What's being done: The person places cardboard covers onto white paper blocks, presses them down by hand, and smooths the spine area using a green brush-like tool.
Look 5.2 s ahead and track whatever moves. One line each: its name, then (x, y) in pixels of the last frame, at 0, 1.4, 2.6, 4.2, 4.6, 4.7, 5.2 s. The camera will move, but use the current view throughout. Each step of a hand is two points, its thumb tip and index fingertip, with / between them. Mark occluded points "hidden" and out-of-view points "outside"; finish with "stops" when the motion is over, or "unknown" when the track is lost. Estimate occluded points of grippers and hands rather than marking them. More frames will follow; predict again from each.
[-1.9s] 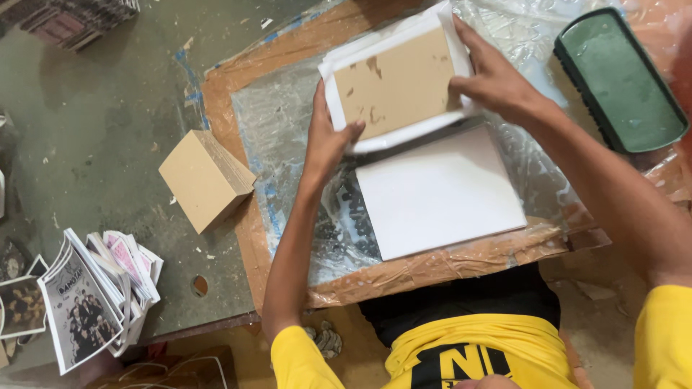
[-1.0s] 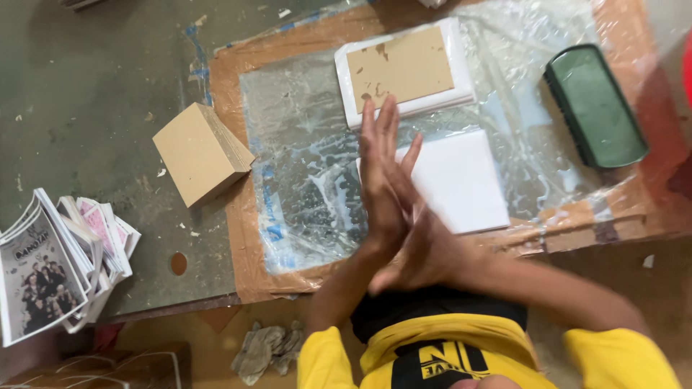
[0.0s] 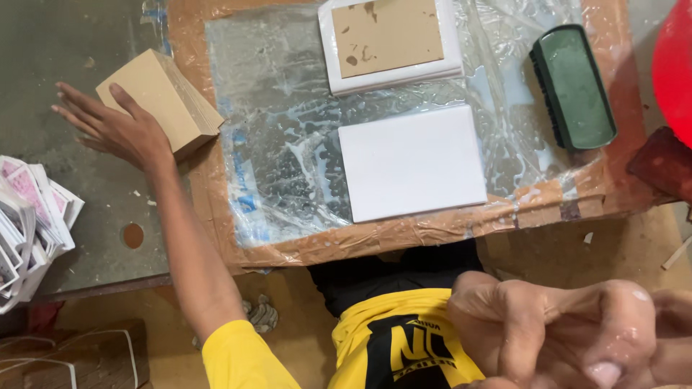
green glue brush: (574, 88) (574, 88) (574, 88) (593, 114) (514, 74) (496, 65) (508, 109)
right hand: outside (379, 209)/(350, 167) (334, 286)/(335, 224) (572, 122)/(617, 109) (516, 68)/(528, 82) (501, 79)/(525, 86) (488, 119)/(536, 86)

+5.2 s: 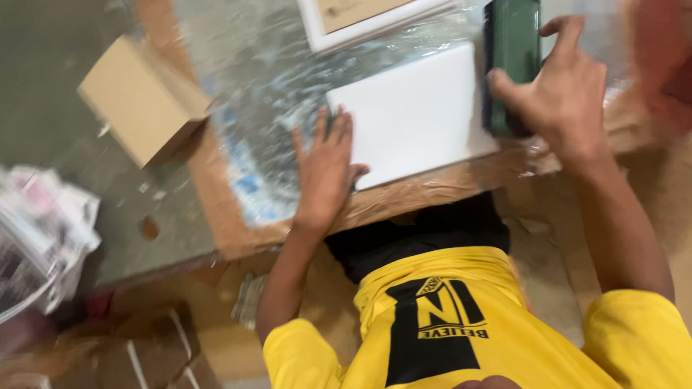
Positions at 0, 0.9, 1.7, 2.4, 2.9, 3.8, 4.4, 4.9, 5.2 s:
green glue brush: (512, 59) (406, 84) (581, 14) stops
brown cardboard cover: (132, 99) (132, 99) (132, 99) (132, 99) (118, 105) (107, 93) (132, 109) (411, 132) (415, 123)
left hand: (369, 168)/(348, 108) (516, 157)/(524, 121) (177, 156)/(108, 153) (194, 98)/(174, 112) (150, 94)/(147, 134) (156, 103)/(153, 133) (115, 118)/(108, 127) (376, 187)/(388, 158) (375, 183)/(393, 151)
right hand: (487, 77)/(545, 27) (394, 108)/(430, 48) (563, 43)/(593, 15) (493, 117)/(487, 94) (489, 129)/(481, 106) (455, 151)/(440, 129) (462, 166)/(448, 145) (486, 147)/(477, 128) (477, 147)/(488, 120)

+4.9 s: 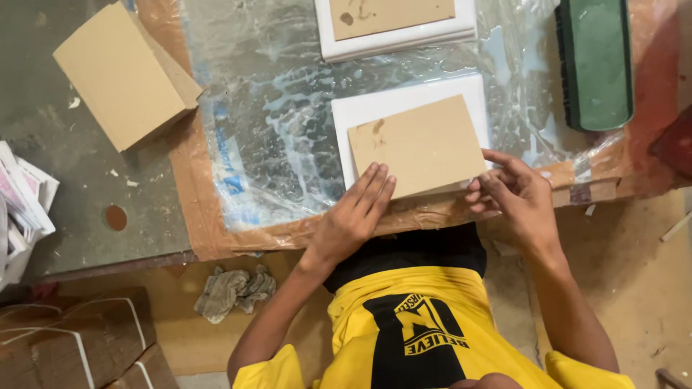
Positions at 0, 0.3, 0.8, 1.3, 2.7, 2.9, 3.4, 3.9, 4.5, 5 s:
white paper sheet: (409, 135) (409, 135) (409, 135) (409, 135) (409, 135) (409, 135) (403, 156) (401, 159) outside outside
brown cardboard cover: (416, 147) (421, 137) (423, 128) (417, 138) (409, 148) (409, 148) (401, 158) (400, 160) outside outside
left hand: (374, 197)/(392, 170) (373, 193)/(396, 163) (372, 187)/(398, 154) (368, 197)/(393, 165) (365, 142)/(331, 115) (358, 139)/(332, 127) (357, 153)/(338, 124) (368, 185)/(332, 125) (371, 59)/outside (349, 20)/outside
right hand: (487, 172)/(479, 152) (477, 171)/(490, 146) (475, 161)/(479, 130) (470, 168)/(471, 139) (417, 174)/(424, 144) (417, 173)/(424, 145) (414, 188)/(401, 150) (419, 177)/(397, 149) (568, 224)/(574, 191) (563, 224)/(573, 192)

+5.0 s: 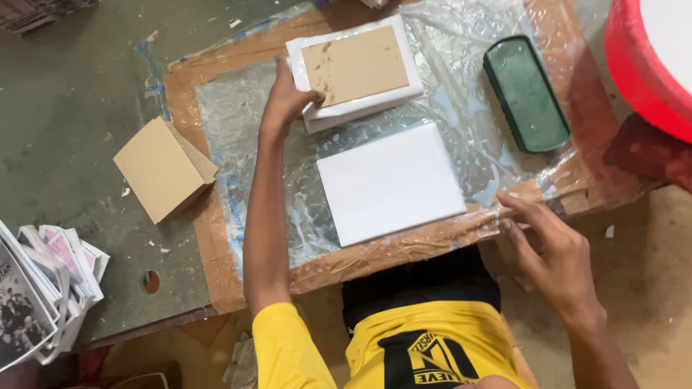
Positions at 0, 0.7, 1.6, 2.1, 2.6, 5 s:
green glue brush: (527, 94) (529, 104) (546, 152) (517, 131) (491, 112) (542, 129)
white paper sheet: (355, 67) (344, 90) stops
brown cardboard cover: (356, 66) (343, 87) stops
left hand: (315, 98)/(278, 50) (341, 245)/(318, 179) (351, 249)/(329, 182) stops
right hand: (510, 225)/(508, 194) (523, 154)/(555, 120) (498, 179)/(549, 160) unknown

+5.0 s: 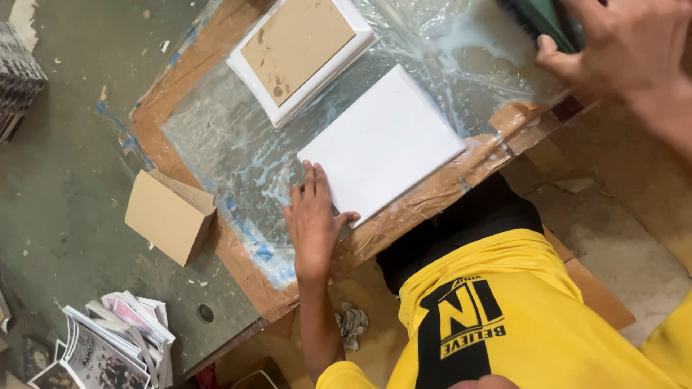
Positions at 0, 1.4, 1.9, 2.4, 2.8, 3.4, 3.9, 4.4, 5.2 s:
green glue brush: (544, 16) outside (517, 12) (415, 103) (427, 92) (327, 154) (490, 18) stops
brown cardboard cover: (164, 217) (164, 217) (164, 217) (164, 217) (164, 217) (164, 217) (151, 226) (348, 178) (340, 167)
left hand: (358, 221)/(314, 166) (357, 227)/(311, 169) (351, 224)/(307, 170) (343, 223)/(300, 171) (472, 173)/(464, 140) (422, 241)/(416, 219) (186, 206)/(184, 208) (349, 221)/(346, 194) (354, 217)/(351, 188)
right hand: (547, 46)/(569, 1) (421, 28)/outside (492, 53)/outside (406, 163)/(394, 103) (399, 148)/(417, 68) (343, 199)/(341, 149) (431, 179)/(429, 141) (417, 163)/(408, 127) (412, 155)/(393, 131)

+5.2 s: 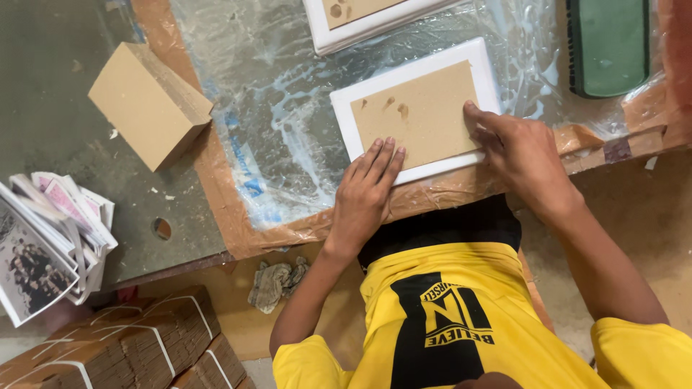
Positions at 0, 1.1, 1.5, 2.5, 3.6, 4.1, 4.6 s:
white paper sheet: (416, 115) (416, 115) (416, 115) (416, 115) (414, 104) outside outside
brown cardboard cover: (416, 117) (406, 124) (406, 124) (406, 124) (408, 110) outside outside
left hand: (390, 178)/(403, 145) (369, 116)/(326, 94) (368, 113)/(324, 89) (354, 110)/(331, 105) (376, 153)/(325, 89) outside outside
right hand: (479, 133)/(468, 102) (435, 143)/(433, 109) (435, 141)/(435, 105) (433, 134)/(432, 101) (513, 149)/(513, 106) (581, 162)/(589, 122) (589, 169)/(597, 130)

